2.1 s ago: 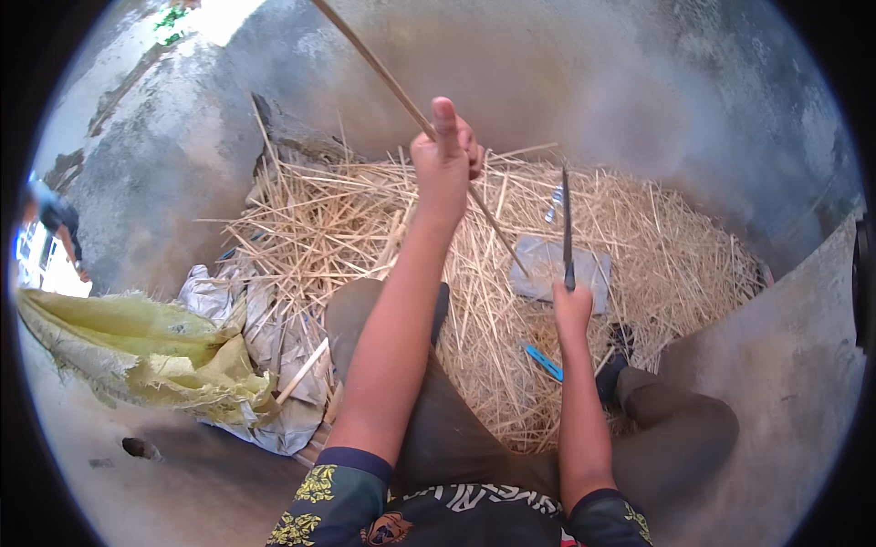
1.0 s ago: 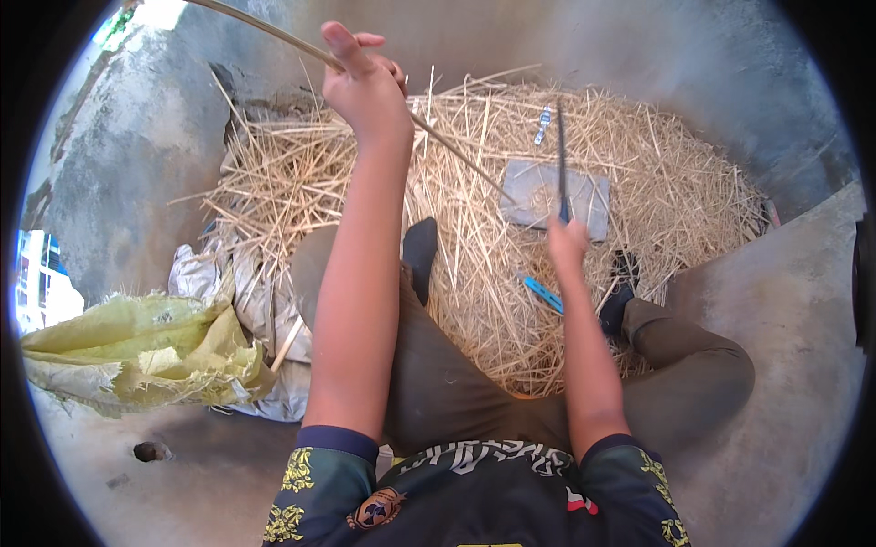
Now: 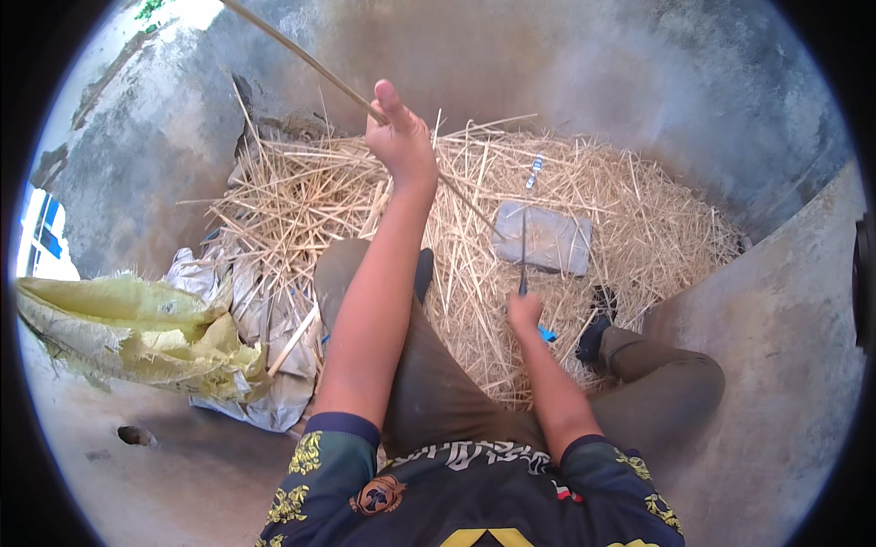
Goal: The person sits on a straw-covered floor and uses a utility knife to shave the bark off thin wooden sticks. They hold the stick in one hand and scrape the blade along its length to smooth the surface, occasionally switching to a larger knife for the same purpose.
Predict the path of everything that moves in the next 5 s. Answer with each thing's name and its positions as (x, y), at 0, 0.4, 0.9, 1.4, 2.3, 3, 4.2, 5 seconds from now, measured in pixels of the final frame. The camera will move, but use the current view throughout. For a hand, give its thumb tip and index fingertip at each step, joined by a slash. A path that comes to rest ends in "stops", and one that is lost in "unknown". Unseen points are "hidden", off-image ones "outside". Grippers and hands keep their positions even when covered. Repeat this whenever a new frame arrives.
long thin wooden stick: (404, 139) (408, 144) (420, 129) (413, 134) (408, 137) (402, 145) (548, 154) (505, 141)
large black-handled knife: (524, 257) (528, 245) (569, 210) (577, 190) (516, 263) (520, 269) (549, 284) (549, 284)
blue utility knife: (546, 334) (546, 334) (546, 334) (546, 334) (546, 334) (546, 334) (657, 138) (609, 155)
left hand: (376, 85)/(397, 116) (369, 84)/(394, 115) (387, 67)/(412, 113) (382, 72)/(407, 116) (377, 82)/(402, 122) (310, 133)/(348, 137) (514, 192)/(492, 162) (548, 137)/(522, 133)
right hand: (514, 290)/(518, 301) (512, 278)/(514, 292) (528, 253)/(524, 264) (541, 231)/(539, 248) (513, 293)/(520, 297) (521, 319)/(527, 309) (621, 102)/(601, 114) (593, 172)/(608, 156)

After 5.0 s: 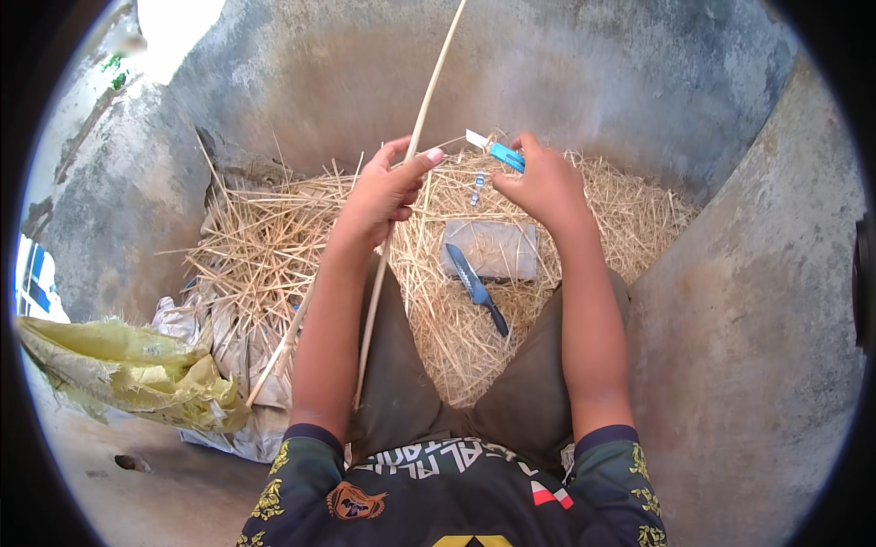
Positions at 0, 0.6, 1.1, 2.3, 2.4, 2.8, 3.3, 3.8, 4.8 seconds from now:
long thin wooden stick: (407, 164) (426, 207) (423, 207) (394, 210) (388, 208) (371, 217) (466, 175) (481, 187) (466, 176)
blue utility knife: (509, 157) (477, 183) (467, 185) (499, 162) (509, 158) (511, 176) (523, 147) (533, 157) (482, 191)
left hand: (440, 153)/(426, 153) (465, 184)/(455, 188) (452, 183)/(444, 189) (414, 179)/(419, 181) (406, 176)/(410, 177) (395, 176)/(391, 181) (457, 200)/(463, 186) (469, 212)/(481, 213) (458, 217)/(462, 240)
right hand: (504, 176)/(521, 159) (486, 191)/(501, 185) (479, 198)/(490, 185) (506, 178)/(515, 166) (513, 178)/(522, 167) (506, 187)/(522, 195) (502, 149)/(498, 160) (502, 154)/(505, 165) (481, 190)/(496, 203)

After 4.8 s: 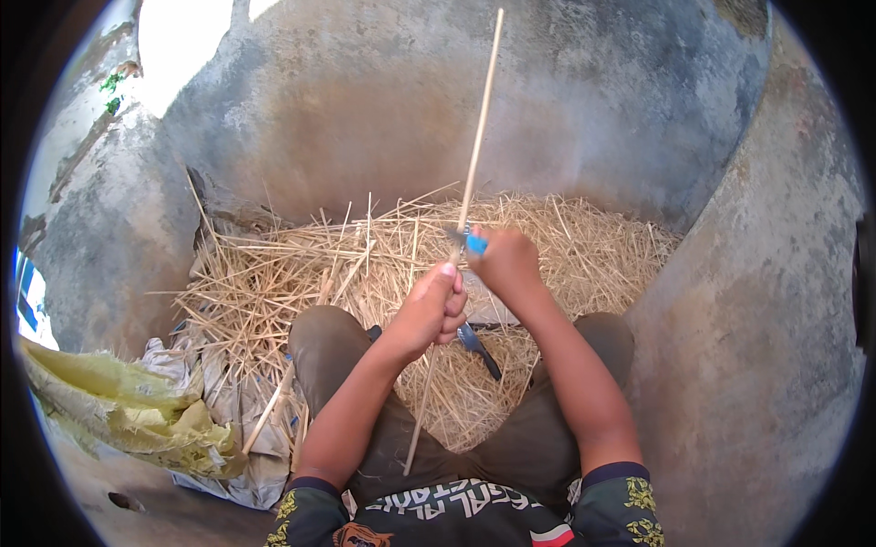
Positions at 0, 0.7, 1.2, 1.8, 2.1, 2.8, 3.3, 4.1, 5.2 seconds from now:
long thin wooden stick: (460, 230) (452, 252) (455, 282) (512, 298) (482, 306) (552, 349) (501, 341) (557, 394) (476, 356)
blue utility knife: (478, 245) (467, 258) (474, 280) (598, 213) (532, 254) (646, 221) (560, 237) (647, 231) (549, 217)
left hand: (454, 270)/(459, 292) (451, 293)/(447, 309) (444, 330)/(447, 349) (477, 367)/(479, 386) (461, 343)/(462, 365) (495, 422)/(483, 432) (477, 395)/(467, 412) (477, 453)/(464, 464) (453, 402)/(449, 428)
right hand: (472, 242)/(486, 253) (481, 245)/(490, 254) (472, 266)/(482, 277) (574, 210)/(571, 228) (524, 250)/(531, 264) (631, 218)/(630, 236) (562, 244)/(570, 250) (637, 234)/(641, 241) (561, 229)/(564, 232)

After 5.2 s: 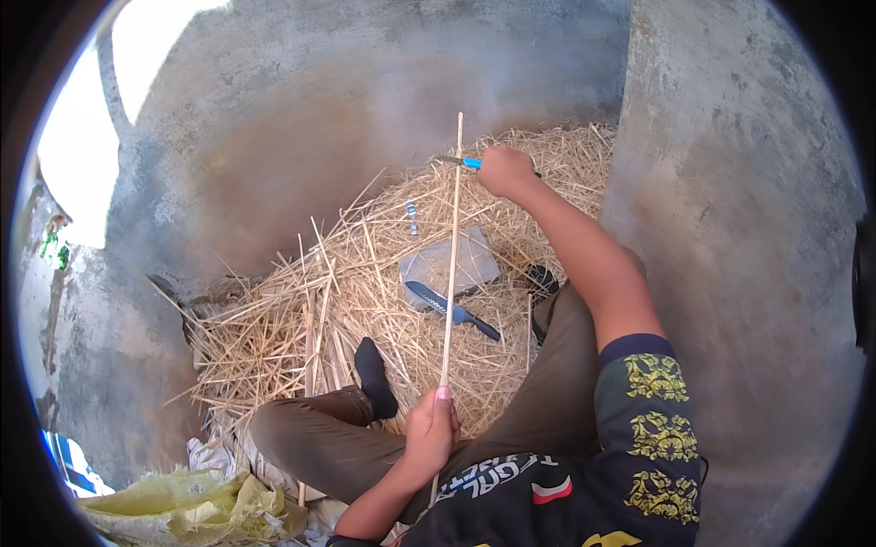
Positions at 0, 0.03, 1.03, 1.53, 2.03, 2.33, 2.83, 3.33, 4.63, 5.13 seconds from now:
long thin wooden stick: (448, 335) (450, 334) (431, 326) (420, 309) (416, 312) (441, 320) (484, 318) (432, 308) (458, 322) (471, 327)
blue utility knife: (474, 164) (479, 160) (443, 199) (432, 215) (428, 211) (468, 139) (532, 104) (452, 177) (503, 144) (519, 124)
left hand: (442, 389)/(451, 414) (445, 389)/(453, 414) (424, 377)/(434, 391) (409, 367)/(423, 396) (416, 377)/(430, 407) (434, 393)/(446, 420) (460, 401)/(466, 425) (427, 384)/(440, 405) (454, 403)/(451, 419) (459, 426)/(458, 427)
right hand: (490, 171)/(495, 171) (496, 167)/(501, 168) (464, 207)/(469, 206) (451, 223)/(458, 221) (447, 220)/(454, 221) (482, 151)/(488, 158) (533, 121)/(540, 127) (468, 185)/(478, 187) (508, 151)/(519, 155) (526, 136)/(534, 139)

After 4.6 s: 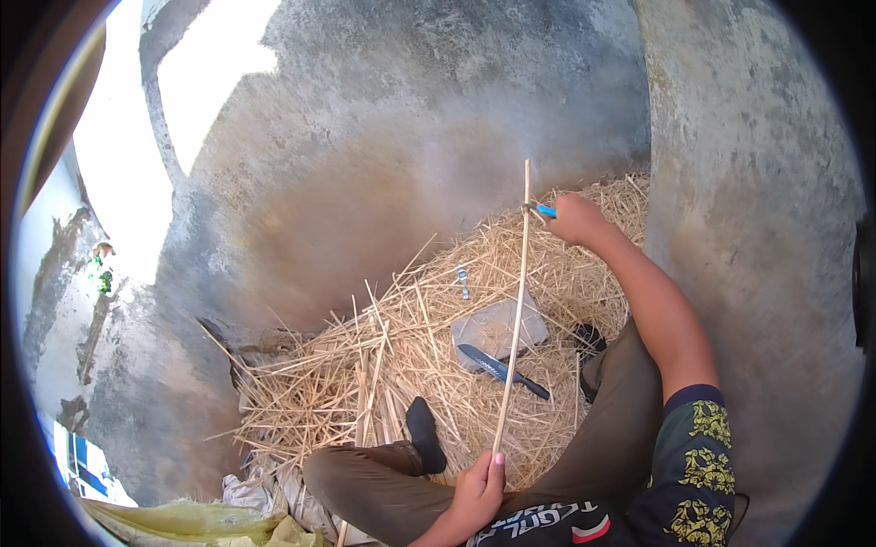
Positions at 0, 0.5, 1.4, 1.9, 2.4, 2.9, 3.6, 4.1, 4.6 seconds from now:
long thin wooden stick: (509, 383) (521, 387) (498, 396) (503, 390) (468, 342) (496, 333) (476, 353) (455, 358) (459, 362)
blue utility knife: (546, 211) (559, 189) (522, 232) (535, 228) (523, 253) (551, 246) (523, 278) (478, 360) (476, 328)
left hand: (503, 457)/(499, 472) (507, 479)/(506, 480) (495, 484)/(490, 493) (494, 479)/(489, 490) (488, 419)/(485, 430) (496, 402)/(493, 414) (487, 392)/(494, 405) (468, 394)/(476, 407) (473, 399)/(478, 408)
right hand: (551, 217)/(561, 220) (567, 201)/(574, 203) (544, 237)/(550, 238) (546, 239)/(555, 236) (496, 260)/(492, 273) (513, 242)/(504, 258) (500, 293)/(519, 299) (473, 349)/(495, 360) (483, 304)/(496, 314)

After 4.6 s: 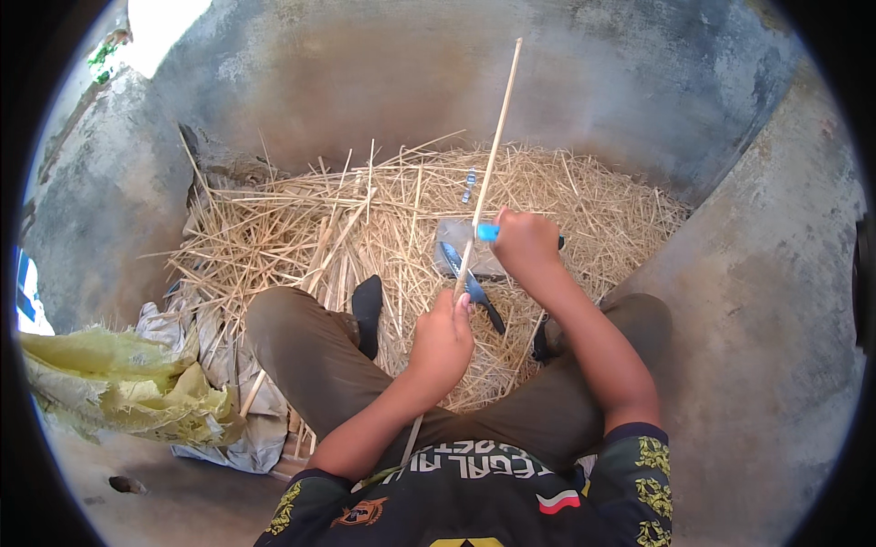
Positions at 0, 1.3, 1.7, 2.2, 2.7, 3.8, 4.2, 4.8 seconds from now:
long thin wooden stick: (467, 257) (464, 251) (521, 272) (478, 242) (476, 255) (496, 248) (533, 243) (516, 235)
blue utility knife: (489, 232) (476, 275) (572, 181) (492, 246) (503, 237) (550, 180) (690, 64) (543, 243)
left hand: (467, 301)/(463, 313) (462, 297)/(465, 314) (498, 328)/(495, 343) (470, 308)/(470, 324) (471, 313)/(469, 329) (482, 334)/(480, 336) (492, 341)/(490, 347) (485, 332)/(491, 339)
right hand: (509, 213)/(514, 230) (478, 249)/(491, 267) (564, 200)/(568, 206) (495, 220)/(507, 240) (506, 197)/(521, 225) (574, 165)/(575, 172) (677, 74)/(684, 85) (548, 218)/(562, 241)

